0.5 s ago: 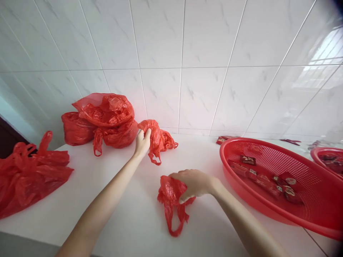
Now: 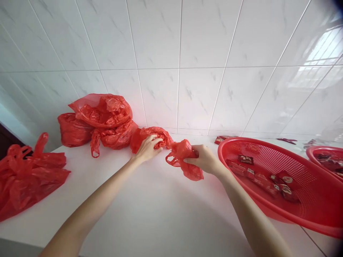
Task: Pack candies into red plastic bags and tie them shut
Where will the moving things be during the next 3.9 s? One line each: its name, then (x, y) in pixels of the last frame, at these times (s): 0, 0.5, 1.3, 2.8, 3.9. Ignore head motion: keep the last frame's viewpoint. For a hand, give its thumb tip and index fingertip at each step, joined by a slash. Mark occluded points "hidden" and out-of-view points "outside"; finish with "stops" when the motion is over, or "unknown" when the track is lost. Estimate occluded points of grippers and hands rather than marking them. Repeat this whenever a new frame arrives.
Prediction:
red plastic bag with loop handles: (186, 158) (190, 147) (181, 150) (187, 153) (181, 159)
left hand: (160, 148)/(162, 141) (179, 142)/(182, 139) (179, 136)/(182, 137) (169, 149)/(156, 147) (163, 173)/(175, 161)
right hand: (187, 159)/(188, 159) (193, 147)/(189, 147) (185, 153)/(176, 149) (212, 134)/(215, 135) (219, 145)/(212, 139)

